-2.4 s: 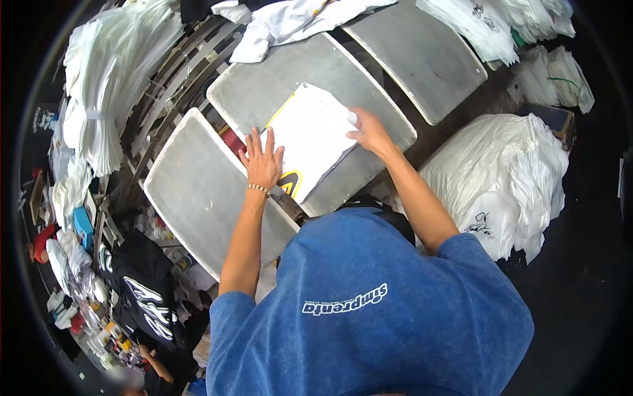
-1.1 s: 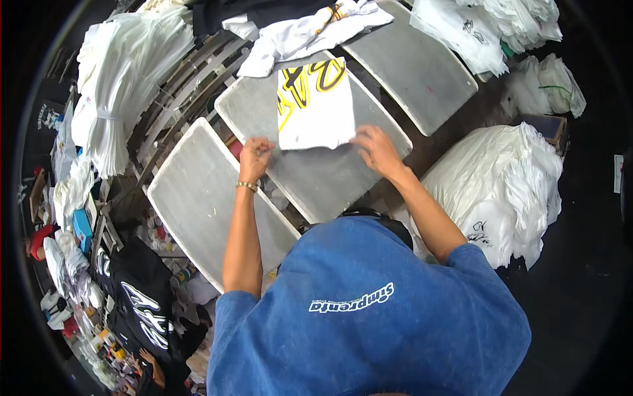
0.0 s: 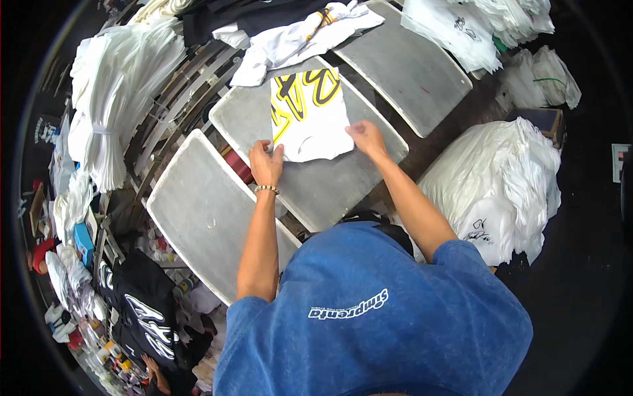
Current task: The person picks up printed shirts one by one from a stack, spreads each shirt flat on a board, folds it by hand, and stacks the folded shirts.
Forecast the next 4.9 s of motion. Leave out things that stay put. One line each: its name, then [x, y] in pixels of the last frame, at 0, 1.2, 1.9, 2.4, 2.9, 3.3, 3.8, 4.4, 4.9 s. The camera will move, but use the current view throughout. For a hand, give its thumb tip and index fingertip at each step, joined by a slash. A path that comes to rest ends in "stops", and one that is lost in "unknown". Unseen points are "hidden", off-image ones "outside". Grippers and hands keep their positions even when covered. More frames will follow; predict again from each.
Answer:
white T-shirt with black and yellow lettering: [309, 114] [307, 119] [308, 115] [305, 110] [394, 82] [422, 70] stops
left hand: [281, 144]/[269, 141] [264, 121]/[259, 120] [286, 138]/[273, 144] [284, 130]/[285, 130] [375, 72]/[373, 73] [435, 88]/[432, 93] [429, 109]/[423, 114] [390, 170]/[387, 173] [381, 194]/[342, 181]
right hand: [345, 128]/[353, 124] [342, 95]/[348, 82] [335, 131]/[347, 121] [337, 116]/[336, 115] [441, 55]/[428, 59] [452, 76]/[450, 74] [457, 82]/[459, 80] [404, 72]/[404, 49] [390, 67]/[388, 49]

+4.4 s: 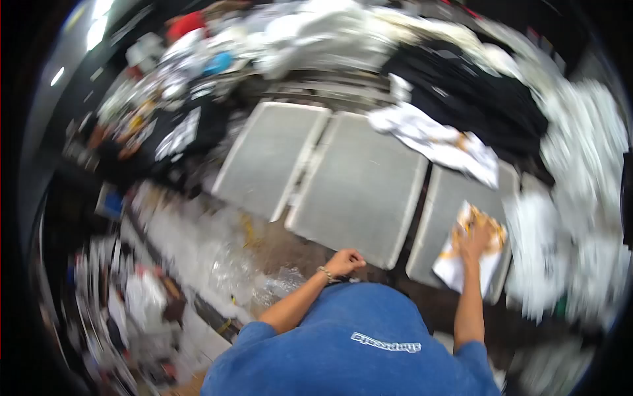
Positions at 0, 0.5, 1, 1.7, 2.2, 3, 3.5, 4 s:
white T-shirt with black and yellow lettering: [435, 141] [435, 141] [435, 141] [435, 141] [435, 141] [392, 122] [346, 138] [307, 89]
left hand: [364, 261]/[361, 261] [341, 264]/[334, 224] [341, 266]/[335, 224] [342, 262]/[334, 222] [341, 266]/[334, 223] [339, 159]/[330, 124] [298, 123]/[295, 118] [221, 46]/[228, 50]

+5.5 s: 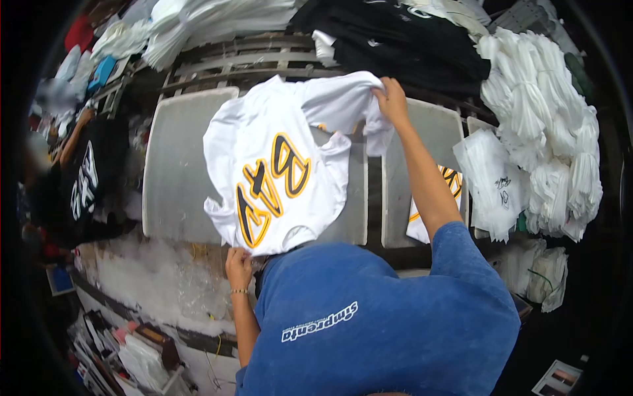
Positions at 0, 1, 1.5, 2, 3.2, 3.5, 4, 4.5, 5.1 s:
white T-shirt with black and yellow lettering: [275, 168] [254, 163] [200, 154] [183, 256] [245, 188] [252, 191] [247, 188] stops
crumpled white T-shirt: [348, 104] [393, 42] stops
left hand: [248, 256]/[247, 252] [205, 219]/[203, 213] [83, 214]/[82, 205] [52, 276]/[55, 276] [196, 231]/[186, 223] [188, 232]/[184, 232] [177, 230]/[173, 230] [187, 139]/[184, 135] [181, 206]/[176, 209]
right hand: [373, 87]/[379, 81] [310, 211]/[303, 197] [355, 41]/[351, 28] [272, 34]/[273, 18] [320, 240]/[327, 237] [319, 248]/[325, 244] [326, 241]/[335, 242] [318, 126]/[329, 120] [328, 158]/[338, 155]

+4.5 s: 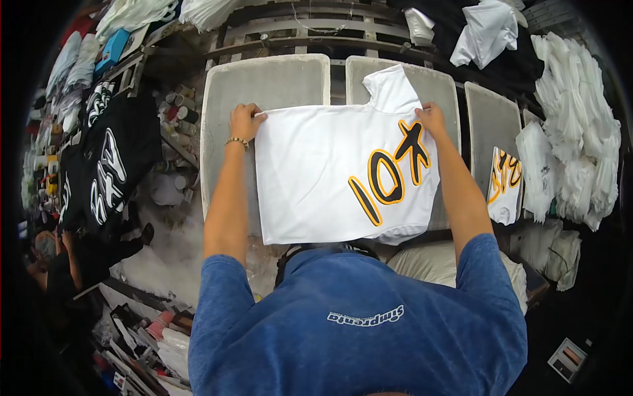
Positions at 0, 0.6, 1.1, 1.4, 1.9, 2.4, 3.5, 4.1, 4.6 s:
white T-shirt with black and yellow lettering: [348, 168] [354, 167] [351, 170] [355, 170] [373, 185] [360, 158] [367, 159] [359, 154] [371, 154]
left hand: [264, 113]/[257, 108] [263, 195]/[255, 198] [268, 234]/[260, 237] [270, 240]/[265, 233] [264, 223]/[259, 220] [260, 185]/[250, 181] [289, 183]/[269, 166] [385, 158]/[375, 151] [393, 208]/[402, 193]
right hand: [416, 108]/[425, 102] [427, 142]/[434, 139] [435, 172]/[445, 165] [413, 245]/[419, 235] [435, 234]/[428, 228] [427, 185]/[429, 185] [391, 199]/[406, 176] [413, 137]/[419, 131] [404, 174]/[412, 162]

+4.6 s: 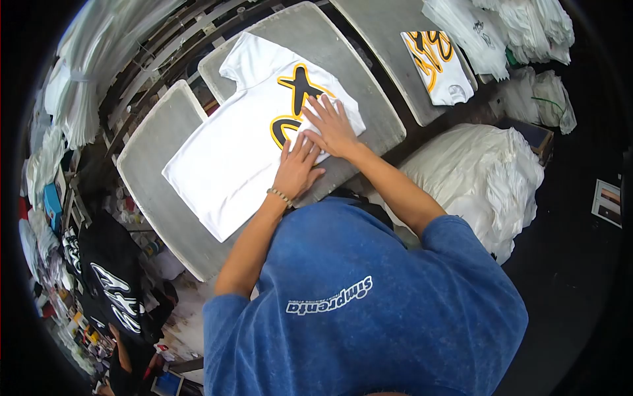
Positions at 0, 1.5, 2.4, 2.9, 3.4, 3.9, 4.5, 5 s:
white T-shirt with black and yellow lettering: [262, 134] [267, 153] [272, 150] stops
left hand: [320, 164]/[318, 145] [206, 211]/[202, 203] [273, 128]/[262, 122] [277, 116]/[269, 117] [281, 109]/[275, 108] [245, 137]/[242, 135] [195, 197]/[178, 196] [189, 195]/[186, 204]
right hand: [309, 126]/[308, 109] [318, 103]/[315, 96] [314, 84]/[321, 77] [314, 84]/[319, 78] [333, 96]/[340, 88] [318, 85]/[325, 72] [350, 63]/[356, 61] [314, 73]/[322, 69]

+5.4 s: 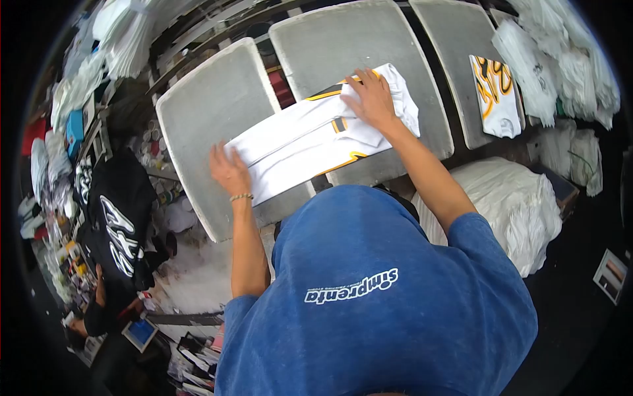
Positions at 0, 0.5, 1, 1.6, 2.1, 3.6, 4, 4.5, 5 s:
white T-shirt with black and yellow lettering: [322, 134] [322, 134] [319, 132] [327, 131] [361, 116] [504, 84] [489, 96] [485, 100] [477, 98]
left hand: [231, 146]/[220, 144] [225, 160]/[212, 155] [228, 146]/[222, 144] [232, 129]/[233, 127] [393, 83]/[389, 77] [508, 107]/[517, 108] [504, 130]/[509, 132] [496, 69]/[492, 64] [491, 64]/[483, 60]
right hand: [349, 94]/[352, 74] [287, 169]/[288, 161] [248, 202]/[246, 200] [254, 206]/[253, 201] [409, 125]/[417, 124] [541, 123]/[541, 114] [519, 135]/[519, 128] [527, 124]/[528, 120] [519, 125]/[522, 124]

